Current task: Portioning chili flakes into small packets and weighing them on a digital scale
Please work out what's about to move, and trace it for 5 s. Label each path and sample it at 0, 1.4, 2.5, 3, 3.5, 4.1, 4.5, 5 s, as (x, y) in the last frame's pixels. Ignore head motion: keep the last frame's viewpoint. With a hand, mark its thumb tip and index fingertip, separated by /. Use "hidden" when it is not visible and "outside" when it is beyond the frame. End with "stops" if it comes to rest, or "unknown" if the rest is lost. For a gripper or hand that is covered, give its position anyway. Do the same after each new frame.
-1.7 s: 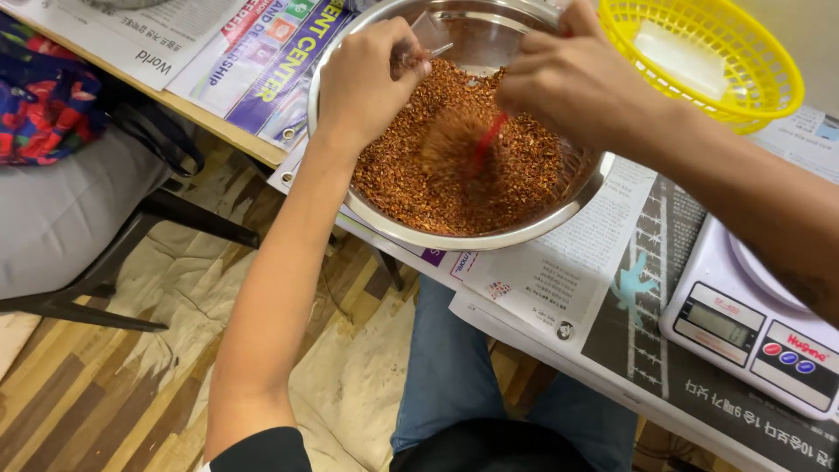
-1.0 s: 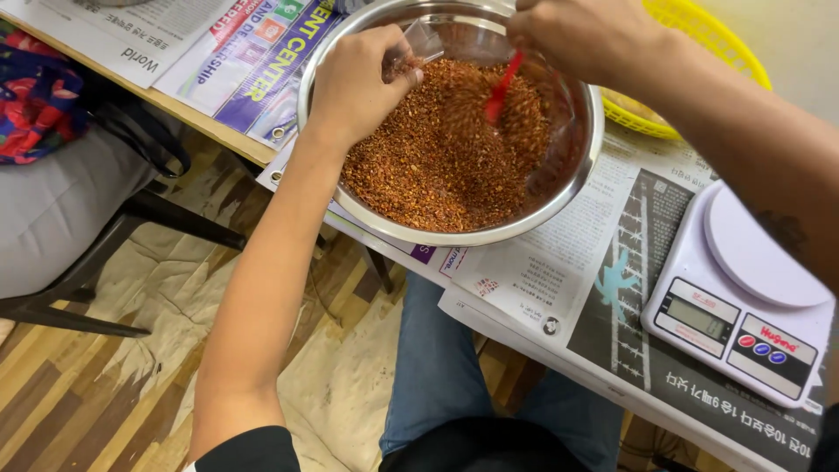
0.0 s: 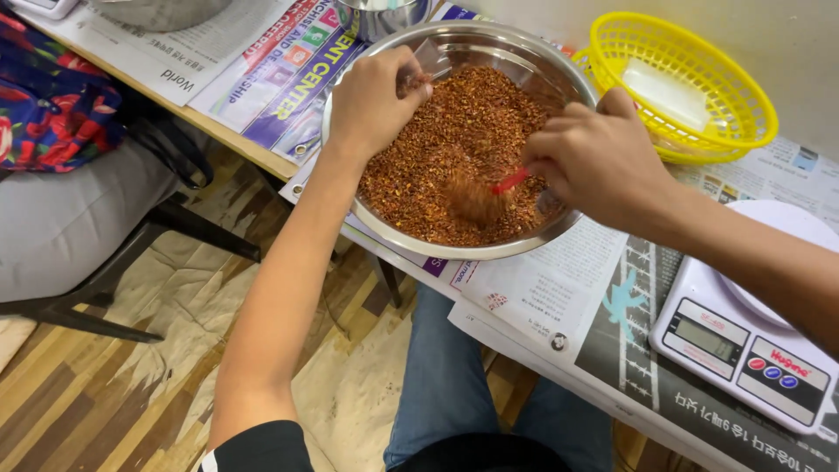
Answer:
red plastic spoon: (519, 176) (506, 155) (531, 58) (457, 61) (533, 156) (586, 166) stops
small clear packet of chili flakes: (421, 71) (418, 65) (417, 78) (422, 91) (420, 67) (629, 119) outside (833, 235)
left hand: (429, 89)/(421, 86) (424, 84)/(417, 81) (423, 97)/(420, 88) (445, 116)/(433, 108) (446, 71)/(445, 68) (659, 167)/(657, 136) (806, 226)/outside (816, 267)/(823, 242)
right hand: (541, 143)/(541, 159) (526, 123)/(528, 145) (555, 45)/(553, 49) (503, 40)/(498, 39) (558, 135)/(569, 132) unknown

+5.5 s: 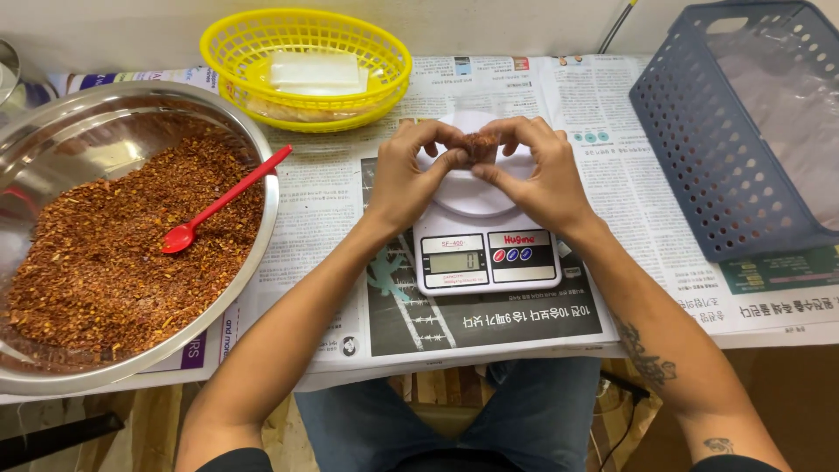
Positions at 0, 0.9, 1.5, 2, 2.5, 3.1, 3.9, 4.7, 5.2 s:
right hand: (471, 161)/(482, 137) (481, 149)/(487, 138) (469, 169)/(478, 148) (491, 140)/(492, 145) (483, 156)/(500, 124) (483, 152)/(495, 138) (475, 155)/(486, 141) (486, 154)/(492, 139) (495, 139)/(498, 140)

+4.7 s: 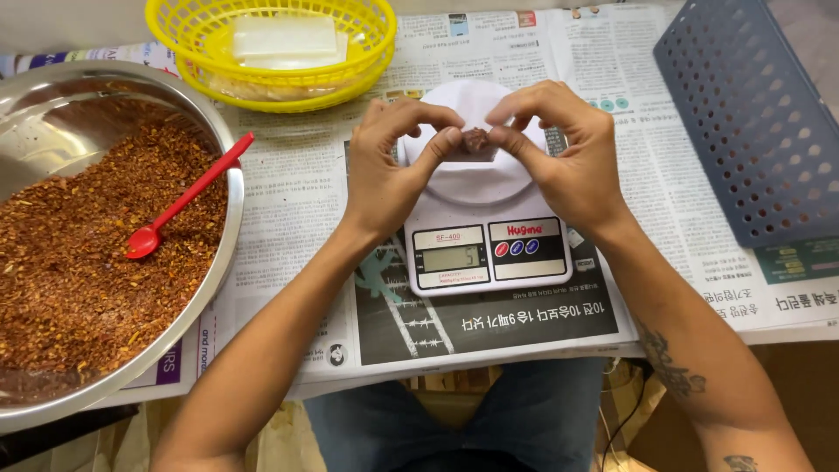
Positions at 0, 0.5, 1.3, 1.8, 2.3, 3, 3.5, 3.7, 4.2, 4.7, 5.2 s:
small clear packet of chili flakes: (475, 140) (474, 128) (472, 135) (471, 148) (484, 162) (484, 162) (484, 162) (484, 162) (484, 162) (474, 174) (204, 183)
left hand: (461, 137)/(459, 130) (469, 155)/(464, 115) (483, 160)/(458, 100) (486, 167)/(470, 139) (445, 128)/(438, 119) (428, 121)/(424, 101) (421, 118)/(422, 94) (414, 116)/(415, 86) (407, 117)/(415, 82) (461, 154)/(442, 146) (241, 210)/(206, 167)
right hand: (484, 140)/(491, 121) (495, 121)/(498, 122) (476, 142)/(482, 122) (490, 131)/(507, 91) (497, 133)/(513, 92) (519, 92)/(521, 99) (524, 94)/(525, 104) (534, 91)/(539, 86) (537, 87)/(537, 81) (477, 136)/(486, 90) (228, 109)/(233, 90)

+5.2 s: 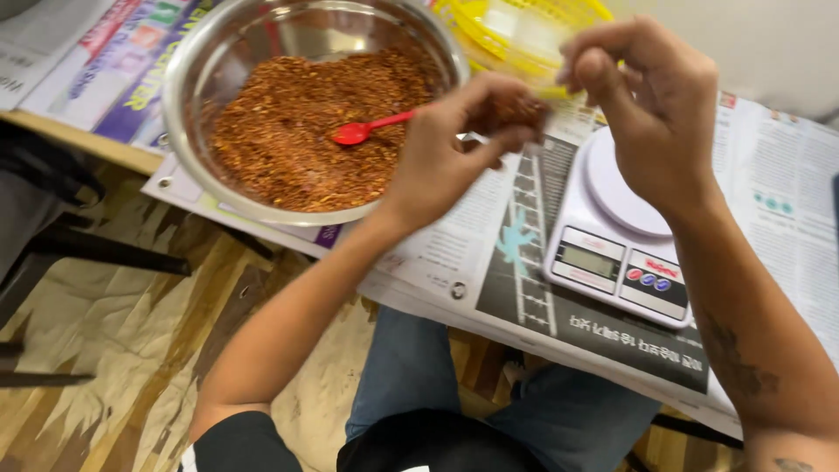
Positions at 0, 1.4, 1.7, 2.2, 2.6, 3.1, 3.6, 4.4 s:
red plastic spoon: (391, 121) hidden (364, 46) (378, 46) (393, 42) (413, 2) (387, 70) (412, 123)
small clear packet of chili flakes: (519, 110) (306, 70) (306, 73) (306, 71) (311, 73) (291, 83) (265, 69) (631, 71)
left hand: (531, 140)/(533, 99) (319, 105)/(316, 71) (313, 108)/(319, 68) (294, 108)/(308, 66) (293, 107)/(310, 79) (302, 110)/(304, 83) (278, 96)/(277, 60) (622, 109)/(620, 63)

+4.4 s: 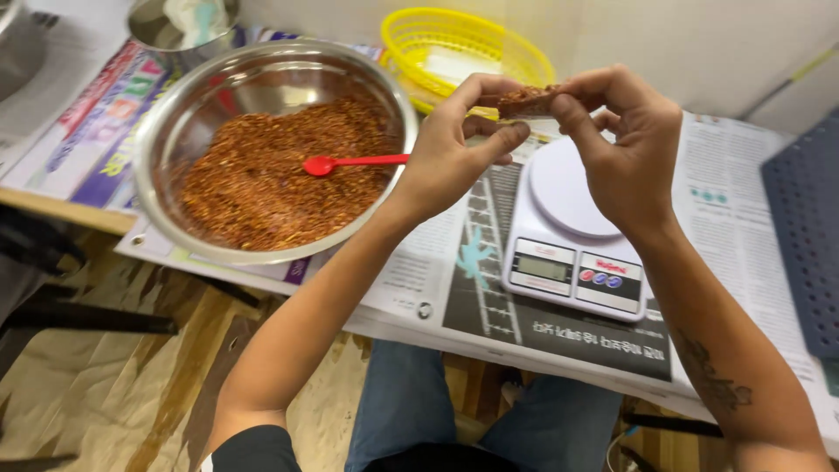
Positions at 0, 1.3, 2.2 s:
small clear packet of chili flakes: (528, 101) (593, 167) (593, 173)
left hand: (527, 133)/(519, 95) (591, 171)/(591, 159) (586, 181)/(580, 175)
right hand: (547, 103)/(551, 103) (594, 175)/(600, 164) (605, 176)/(611, 165)

